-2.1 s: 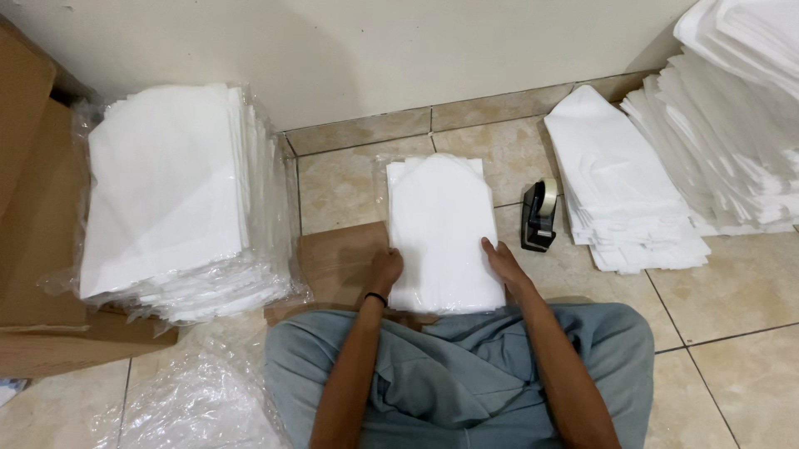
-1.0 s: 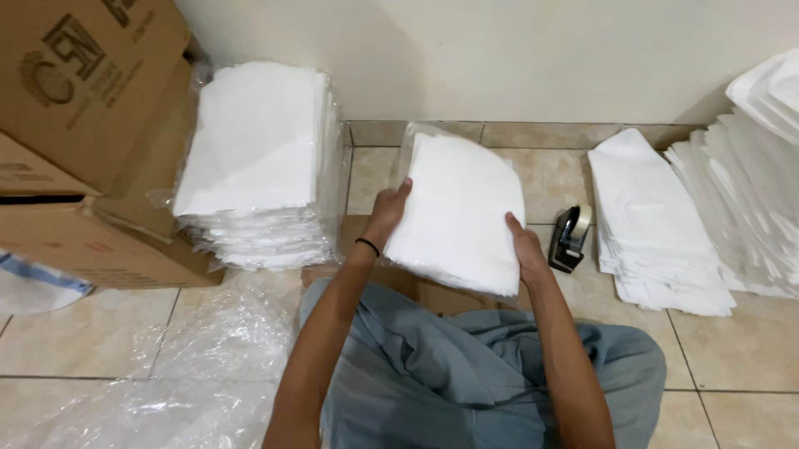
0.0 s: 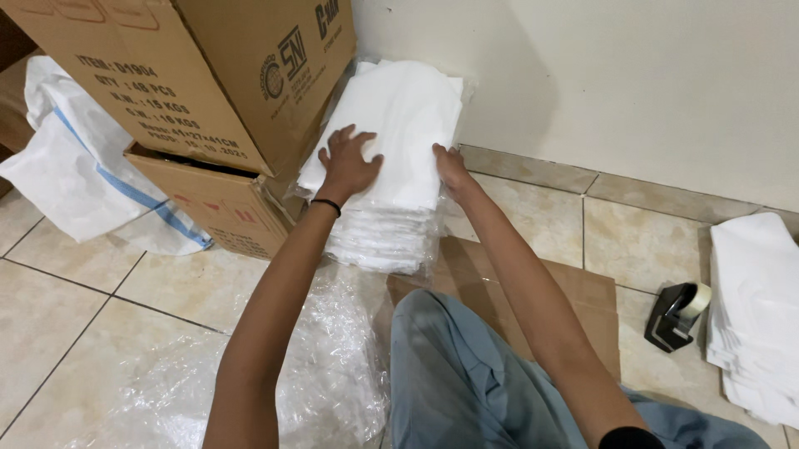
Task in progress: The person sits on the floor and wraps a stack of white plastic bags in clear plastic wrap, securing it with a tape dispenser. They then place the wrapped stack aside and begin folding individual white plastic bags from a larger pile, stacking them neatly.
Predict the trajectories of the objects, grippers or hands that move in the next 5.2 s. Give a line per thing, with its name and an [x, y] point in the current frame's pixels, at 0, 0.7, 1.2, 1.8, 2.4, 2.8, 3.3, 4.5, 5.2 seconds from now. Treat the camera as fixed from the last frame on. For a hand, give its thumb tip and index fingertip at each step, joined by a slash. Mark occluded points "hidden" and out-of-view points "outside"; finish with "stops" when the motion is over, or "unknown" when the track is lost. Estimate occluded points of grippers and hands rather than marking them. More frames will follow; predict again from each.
white bag with pointed bottom: [768, 293] [768, 293] [768, 293] [768, 293] [768, 293] [768, 293] [774, 297] outside [593, 267]
left hand: [380, 159]/[375, 137] [440, 147]/[416, 141] [608, 165]/[564, 151] [730, 219]/[697, 200] [728, 266]/[720, 254] [765, 283]/[731, 261] [794, 352]/[779, 292] outside/[765, 302] [579, 222]/[562, 210]
right hand: [433, 142]/[448, 149] [463, 166]/[477, 161] [626, 190]/[633, 180] [761, 257]/[760, 260] [783, 300]/outside [773, 300]/outside [794, 332]/outside [774, 302]/[778, 308] [621, 286]/[624, 262]

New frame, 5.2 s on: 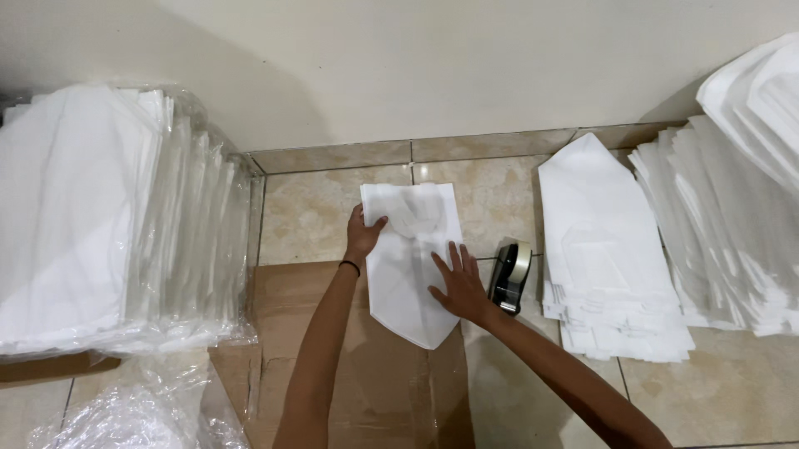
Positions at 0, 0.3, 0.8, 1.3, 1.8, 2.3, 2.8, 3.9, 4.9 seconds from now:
white bag with pointed bottom: [412, 262] [411, 256] [418, 242] [418, 242] [418, 242] [418, 242] [418, 242] [418, 242] hidden
white bag with pointed bottom: [603, 234] [603, 234] [603, 234] [603, 234] [603, 242] [572, 313] [403, 335] [406, 299] [405, 256]
left hand: [386, 215]/[371, 203] [394, 250]/[384, 225] [518, 230]/[524, 230] [596, 303]/[592, 249] [566, 291]/[566, 283] [547, 263]/[530, 252] [375, 267]/[375, 264] [364, 237]/[364, 234] [361, 321]/[372, 259]
right hand: [431, 286]/[433, 253] [426, 272]/[431, 246] [501, 266]/[495, 266] [627, 279]/[631, 259] [634, 320]/[627, 300] [577, 327]/[586, 294] [379, 255]/[397, 246] [420, 168]/[423, 171] [461, 298]/[443, 255]

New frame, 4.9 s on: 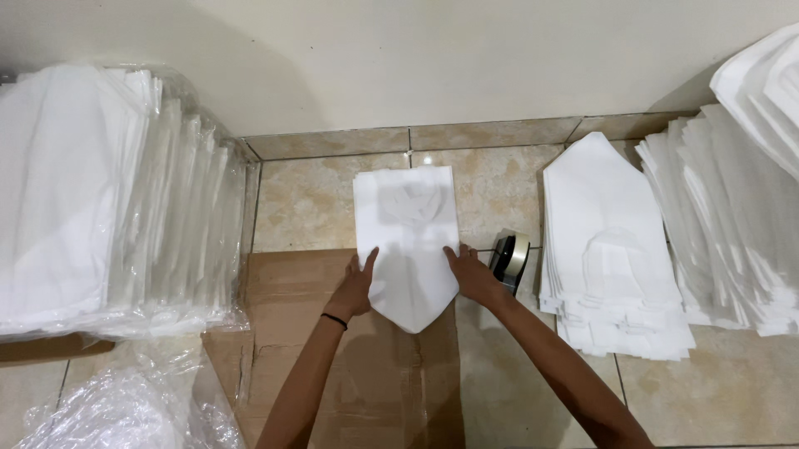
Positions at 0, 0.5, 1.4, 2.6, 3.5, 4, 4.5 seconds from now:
black tape dispenser: [508, 263] [508, 263] [505, 268] [515, 169] stops
white bag with pointed bottom: [607, 232] [607, 232] [607, 232] [607, 232] [607, 232] [607, 232] [585, 238]
left hand: [362, 312]/[374, 249] [361, 299]/[370, 258] [454, 302]/[451, 276] [449, 300]/[449, 276] [452, 302]/[451, 277] [447, 294]/[437, 274] [448, 282]/[453, 269]
right hand: [463, 290]/[446, 246] [463, 293]/[448, 253] [485, 302]/[526, 280] [509, 194]/[535, 174] [554, 274]/[590, 256] [556, 274]/[588, 258] [515, 308]/[546, 262]

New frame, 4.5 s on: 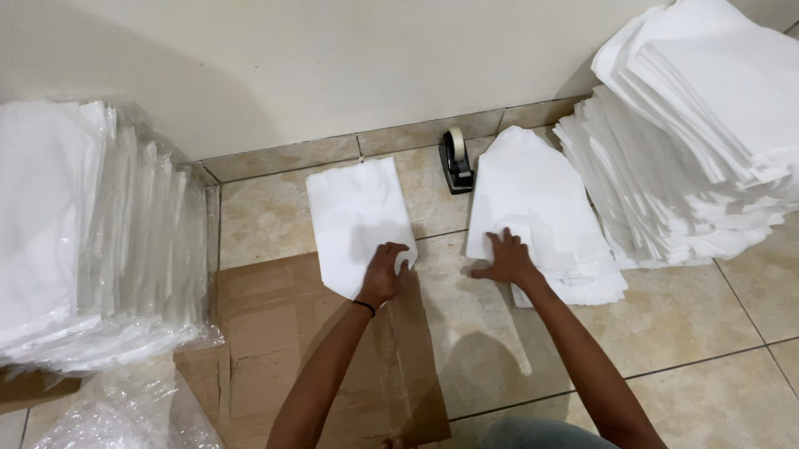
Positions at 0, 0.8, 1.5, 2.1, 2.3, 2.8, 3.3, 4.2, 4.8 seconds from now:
white bag with pointed bottom: [522, 212] [435, 296] [381, 288] [372, 281] [371, 277] [362, 223] [354, 223] [379, 231] [390, 223]
left hand: [405, 261]/[407, 249] [389, 259]/[392, 252] [328, 240]/[321, 232] [330, 236]/[327, 229] [328, 225]/[327, 218] [321, 190]/[307, 176] [325, 292]/[323, 242] [339, 285]/[342, 250] [394, 255]/[402, 226]
right hand: [467, 275]/[489, 234] [409, 235]/[428, 208] [383, 217]/[402, 200] [359, 175]/[384, 180] [364, 164]/[373, 172] [365, 170]/[383, 176] [410, 268]/[400, 228] [417, 271]/[415, 244] [461, 262]/[455, 237]

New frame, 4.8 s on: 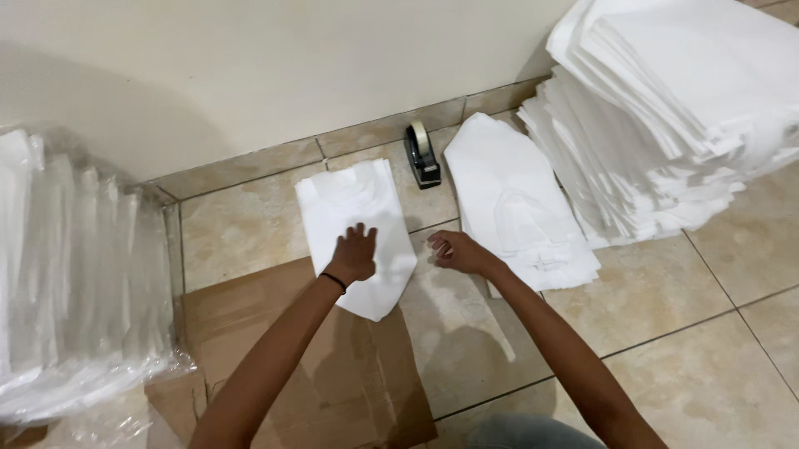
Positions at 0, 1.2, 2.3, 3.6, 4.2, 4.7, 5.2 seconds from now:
white bag with pointed bottom: [512, 193] [484, 222] [377, 313] [361, 246] [355, 237] stops
left hand: [368, 263]/[373, 232] [420, 214]/[391, 197] [315, 249]/[302, 247] [297, 186]/[288, 185] [313, 299]/[311, 238] [316, 286]/[320, 237] [477, 252]/[476, 216]
right hand: [437, 264]/[428, 239] [480, 254]/[478, 250] [354, 180]/[369, 190] [354, 178]/[359, 186] [407, 273]/[389, 227] [418, 273]/[399, 227] [511, 224]/[509, 210]

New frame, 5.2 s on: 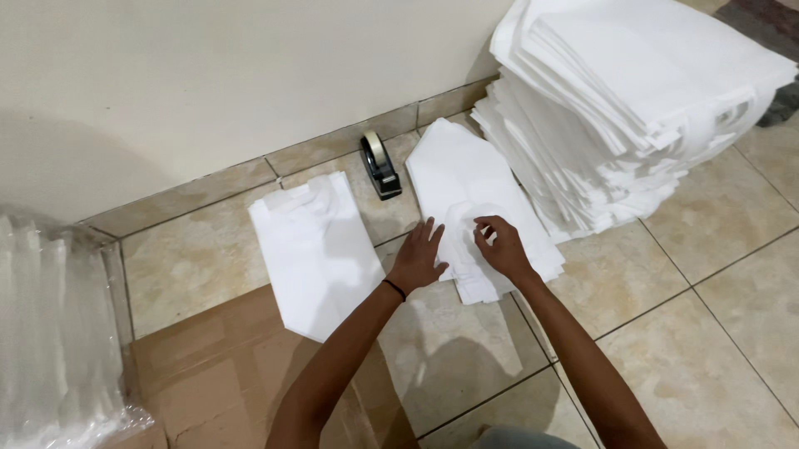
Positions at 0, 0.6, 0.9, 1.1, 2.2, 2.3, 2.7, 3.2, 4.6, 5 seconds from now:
white bag with pointed bottom: [467, 200] [465, 198] [437, 234] [425, 260] [340, 319] [337, 316] [326, 276] [312, 261] [312, 245] [312, 245]
left hand: [446, 265]/[441, 228] [441, 241]/[442, 243] [390, 256]/[377, 256] [411, 310]/[380, 279] [269, 263]/[264, 263] [265, 261]/[267, 259] [257, 235]/[255, 230] [246, 239]/[231, 229] [422, 253]/[419, 223] [450, 257]/[452, 209]
right hand: [477, 234]/[474, 220] [504, 259]/[499, 246] [435, 270]/[433, 260] [384, 286]/[390, 268] [312, 206]/[321, 213] [308, 200]/[318, 210] [301, 186]/[303, 196] [338, 239]/[347, 220] [444, 240]/[441, 216] [492, 228]/[494, 196]

